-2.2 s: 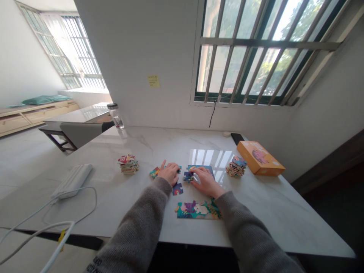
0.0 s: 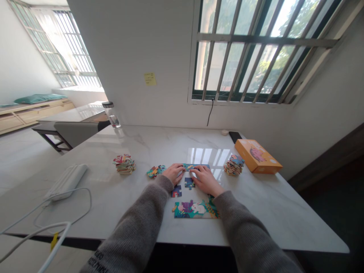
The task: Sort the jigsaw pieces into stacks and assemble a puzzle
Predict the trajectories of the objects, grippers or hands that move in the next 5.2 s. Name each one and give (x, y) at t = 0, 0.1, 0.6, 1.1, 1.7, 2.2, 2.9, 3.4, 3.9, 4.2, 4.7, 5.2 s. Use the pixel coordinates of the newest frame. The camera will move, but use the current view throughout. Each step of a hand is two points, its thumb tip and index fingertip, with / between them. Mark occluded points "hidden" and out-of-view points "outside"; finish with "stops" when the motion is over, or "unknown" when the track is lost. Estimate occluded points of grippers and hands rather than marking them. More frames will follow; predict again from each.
blue jigsaw edge piece: (189, 183) (189, 183) (189, 183) (189, 183) (189, 183) (189, 183) (188, 184) (172, 165) (172, 167) (169, 172) (167, 182) (165, 181)
small heap of loose jigsaw pieces: (155, 171) (155, 171) (155, 171) (155, 171) (157, 172) (146, 180) (141, 183) stops
left hand: (182, 174)/(186, 171) (182, 174)/(186, 171) (185, 175)/(187, 171) (184, 174)/(187, 170) (165, 173)/(166, 170) (156, 181)/(157, 179) (184, 189)/(186, 183) (168, 170)/(171, 166) (169, 171)/(174, 167) (165, 175)/(169, 170) (162, 184)/(166, 179) (136, 189)/(140, 181)

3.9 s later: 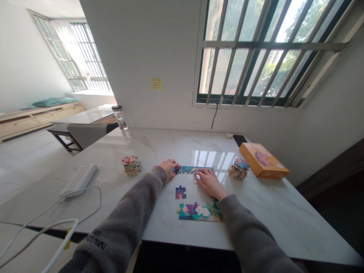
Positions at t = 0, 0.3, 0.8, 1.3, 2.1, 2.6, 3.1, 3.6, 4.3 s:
blue jigsaw edge piece: (177, 169) (174, 174) (172, 183) stops
orange and green jigsaw piece: hidden hidden hidden (142, 184) (188, 182) (189, 183) (189, 184) (193, 185) (193, 185)
left hand: (174, 173)/(178, 169) (170, 177)/(174, 172) (167, 185)/(171, 180) (142, 189)/(146, 182) (190, 193)/(190, 181) (187, 192)/(186, 186) (186, 191)/(185, 185) (159, 188)/(164, 182) (141, 184)/(143, 181)
right hand: (198, 179)/(194, 174) (198, 179)/(194, 174) (198, 179)/(194, 174) (198, 179)/(194, 173) (189, 178)/(192, 184) (195, 174)/(192, 178) (189, 190)/(186, 179) (194, 191)/(193, 182) (196, 190)/(193, 181)

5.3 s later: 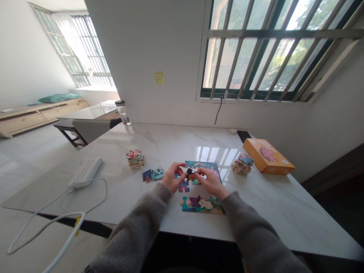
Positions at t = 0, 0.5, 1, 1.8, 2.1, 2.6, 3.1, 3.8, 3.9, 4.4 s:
left hand: (188, 174)/(187, 167) (185, 176)/(187, 164) (178, 175)/(182, 167) (174, 177)/(178, 174) (174, 177)/(179, 174) (174, 177)/(179, 174) (173, 177)/(179, 175) (173, 177)/(179, 174) (175, 178)/(179, 174) (178, 178)/(180, 176)
right hand: (195, 174)/(196, 178) (194, 174)/(193, 174) (194, 182)/(189, 170) (189, 178)/(183, 172) (189, 178)/(183, 174) (188, 176)/(181, 175) (197, 175)/(189, 173) (198, 175)/(189, 172) stops

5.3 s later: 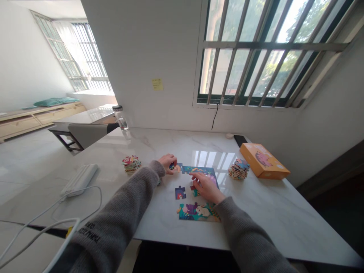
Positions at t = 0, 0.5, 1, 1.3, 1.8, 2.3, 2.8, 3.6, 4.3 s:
dark blue jigsaw corner piece: (143, 182) (143, 182) (143, 182) (143, 182) (143, 182) (143, 182) (143, 182) (144, 184) (171, 187)
left hand: (174, 170)/(175, 166) (173, 172)/(178, 167) (173, 173)/(179, 169) (173, 173)/(179, 170) (179, 179)/(182, 173) (182, 179)/(184, 173) (172, 178)/(175, 178) (145, 188)/(145, 185) (171, 191)/(172, 187)
right hand: (195, 181)/(188, 175) (195, 178)/(191, 171) (194, 180)/(192, 171) (194, 180)/(192, 171) (194, 180)/(192, 171) (196, 178)/(194, 168) (201, 175)/(197, 169) (196, 180)/(191, 176) (192, 182)/(186, 180)

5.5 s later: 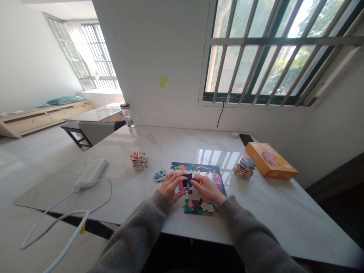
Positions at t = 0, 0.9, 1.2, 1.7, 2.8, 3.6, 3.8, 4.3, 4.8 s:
blue jigsaw edge piece: (175, 165) (175, 165) (175, 165) (175, 165) (183, 164) stops
teal and blue jigsaw edge piece: (189, 167) (189, 167) (189, 167) (189, 167) (198, 166) stops
blue jigsaw piece with orange moon: (181, 167) (181, 167) (181, 167) (181, 167) (190, 166) stops
dark blue jigsaw corner piece: (187, 180) (166, 165) (166, 166) (166, 166) (176, 163) stops
partly assembled jigsaw puzzle: (207, 206) (207, 206) (207, 206) (208, 206) (217, 205) (222, 204) stops
left hand: (184, 186)/(187, 179) (164, 168)/(168, 165) (165, 168)/(169, 166) (166, 168)/(168, 166) (174, 170)/(176, 166) (169, 168)/(171, 166) (164, 174)/(166, 169) (161, 180)/(164, 173) (161, 181)/(163, 173)
right hand: (191, 179)/(195, 187) (207, 174)/(203, 174) (207, 176)/(203, 176) (208, 190)/(206, 181) (219, 195)/(215, 183) (229, 186)/(224, 178) stops

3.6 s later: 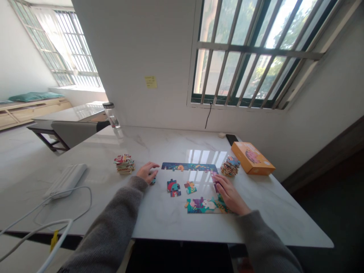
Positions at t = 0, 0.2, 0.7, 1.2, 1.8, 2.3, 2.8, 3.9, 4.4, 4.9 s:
light teal leaf-patterned jigsaw piece: (153, 181) (152, 180) (151, 180) (151, 180) (176, 194) (179, 193) (169, 193) (157, 204) stops
left hand: (157, 171)/(160, 168) (152, 177)/(155, 172) (149, 184)/(152, 176) (149, 184)/(152, 176) (171, 200)/(177, 194) (176, 198)/(177, 190) (163, 199)/(168, 190) (146, 186)/(148, 179) (148, 186)/(149, 182) (152, 189)/(152, 187)
right hand: (217, 185)/(211, 177) (217, 186)/(212, 179) (217, 185)/(212, 179) (217, 185)/(213, 178) (184, 191)/(181, 180) (183, 195)/(180, 182) (188, 191)/(183, 184) (189, 194)/(183, 192) (187, 194)/(182, 192) (175, 190)/(170, 186)

